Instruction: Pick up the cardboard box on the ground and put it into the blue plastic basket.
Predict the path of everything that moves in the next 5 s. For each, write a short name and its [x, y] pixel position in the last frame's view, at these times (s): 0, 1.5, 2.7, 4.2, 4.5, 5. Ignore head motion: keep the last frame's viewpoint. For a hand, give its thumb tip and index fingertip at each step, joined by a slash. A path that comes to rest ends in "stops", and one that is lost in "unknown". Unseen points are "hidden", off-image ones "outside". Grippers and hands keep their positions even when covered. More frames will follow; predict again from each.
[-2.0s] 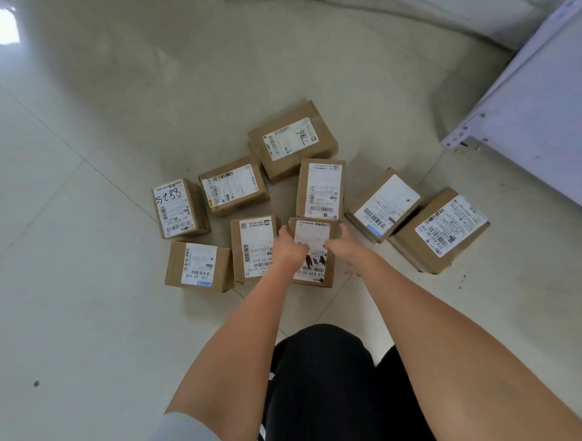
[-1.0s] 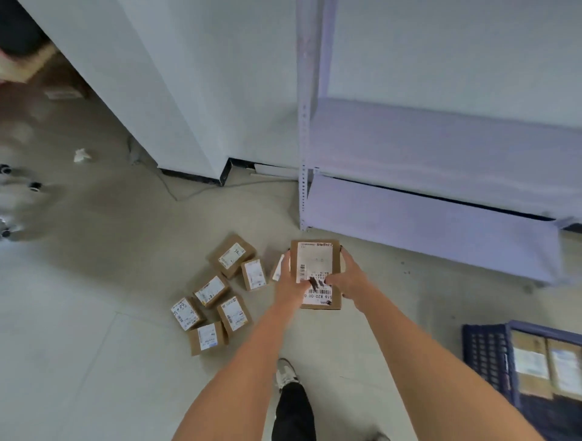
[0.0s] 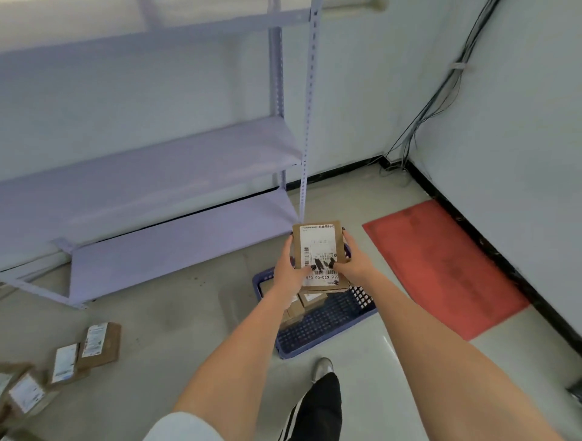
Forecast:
small cardboard box with black scribbles on label: [319, 256] [334, 275] [327, 274] stops
left hand: [312, 269]/[292, 236] [331, 277]/[317, 268] [331, 277]/[324, 270] [304, 348]/[262, 338] outside outside
right hand: [330, 267]/[339, 229] [341, 276]/[338, 261] [334, 276]/[333, 267] [315, 334]/[297, 296] outside/[154, 395] [1, 440]/[22, 386]

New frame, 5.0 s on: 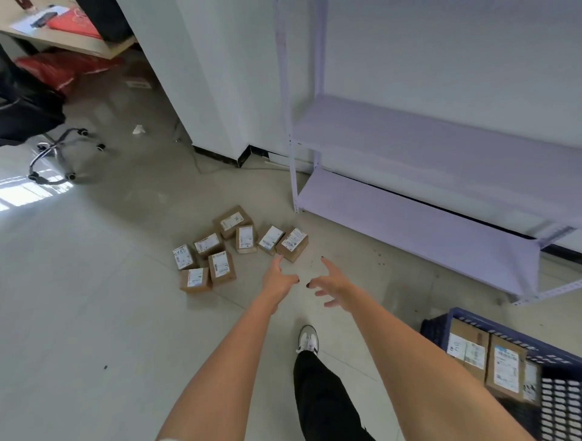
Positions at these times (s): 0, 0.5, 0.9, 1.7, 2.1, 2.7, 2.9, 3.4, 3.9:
cardboard box with densely printed label: [293, 243] [293, 243] [293, 243] [298, 237] [329, 231] [494, 361] [572, 407] outside outside
left hand: [299, 278]/[281, 255] [281, 231]/[277, 218] [285, 240]/[282, 232] [289, 238]/[287, 230] [317, 230]/[314, 215] [496, 370]/[482, 327] [581, 420]/[560, 367] outside outside
right hand: [308, 287]/[320, 259] [287, 239]/[293, 226] [293, 247]/[304, 241] [295, 239]/[308, 236] [328, 235]/[350, 226] [519, 402]/[535, 377] outside outside outside

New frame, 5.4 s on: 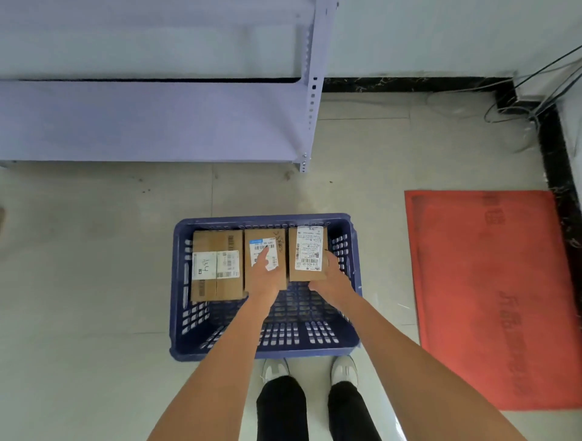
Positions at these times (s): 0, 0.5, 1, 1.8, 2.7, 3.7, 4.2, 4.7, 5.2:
left hand: [277, 266]/[267, 246] [200, 415]/[193, 352] outside outside outside outside outside unknown
right hand: [309, 285]/[314, 255] [271, 434]/[298, 339] outside outside outside outside outside unknown

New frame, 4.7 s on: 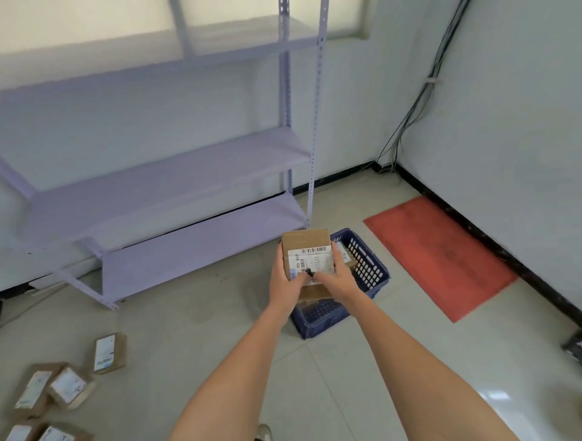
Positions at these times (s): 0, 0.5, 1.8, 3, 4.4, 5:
small cardboard box with crosswise blue-marked label: [309, 264] [376, 223] [359, 228] [362, 287] [357, 286] [355, 284]
left hand: [308, 274]/[285, 240] [381, 227]/[355, 208] [365, 224]/[345, 213] [361, 283]/[347, 273] [356, 284]/[343, 279] [391, 248]/[369, 241]
right hand: [309, 276]/[325, 241] [391, 225]/[390, 199] [368, 217]/[361, 205] [364, 277]/[364, 268] [365, 281]/[362, 275] [406, 248]/[392, 237]

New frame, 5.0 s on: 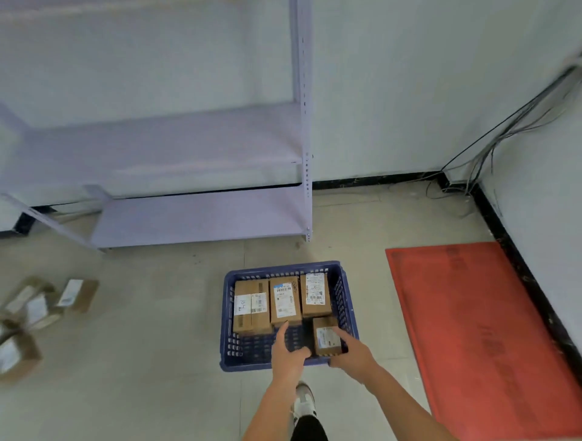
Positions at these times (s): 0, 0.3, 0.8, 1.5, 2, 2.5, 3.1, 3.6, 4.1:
small cardboard box with purple dot on label: [40, 310] [40, 310] [40, 310] [40, 310] [40, 310] [40, 310] [22, 309] outside [24, 301]
left hand: [309, 353]/[292, 323] [280, 414]/[260, 374] outside/[2, 403] outside outside outside [13, 319]/[8, 314] outside [13, 314]/[24, 282]
right hand: [331, 365]/[332, 329] [300, 419]/[302, 368] outside/[56, 377] outside outside outside/[2, 299] [17, 309]/[28, 301] outside outside/[33, 287]

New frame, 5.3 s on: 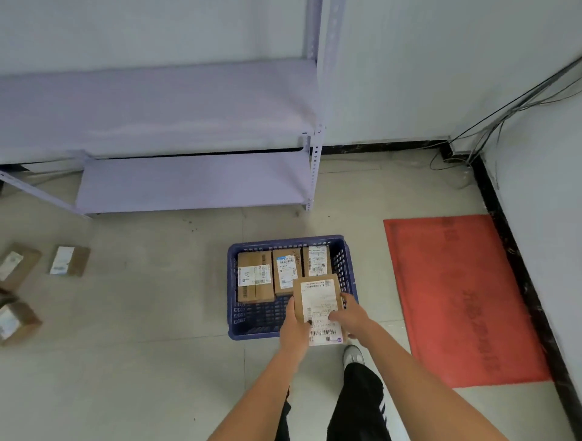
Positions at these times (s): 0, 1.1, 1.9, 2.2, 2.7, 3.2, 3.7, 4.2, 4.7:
small cardboard box with purple dot on label: [319, 310] [332, 302] [327, 304] [329, 300] [328, 303] [328, 303] [328, 303] hidden hidden
left hand: [307, 321]/[293, 294] [329, 303]/[316, 291] [324, 307]/[313, 295] [326, 304]/[315, 293] [344, 327]/[331, 305] [229, 438]/[201, 389] outside outside outside
right hand: [331, 318]/[340, 295] [337, 308]/[339, 295] [331, 308]/[337, 292] [333, 307]/[339, 292] [344, 336]/[348, 309] [257, 429]/[265, 361] outside outside outside

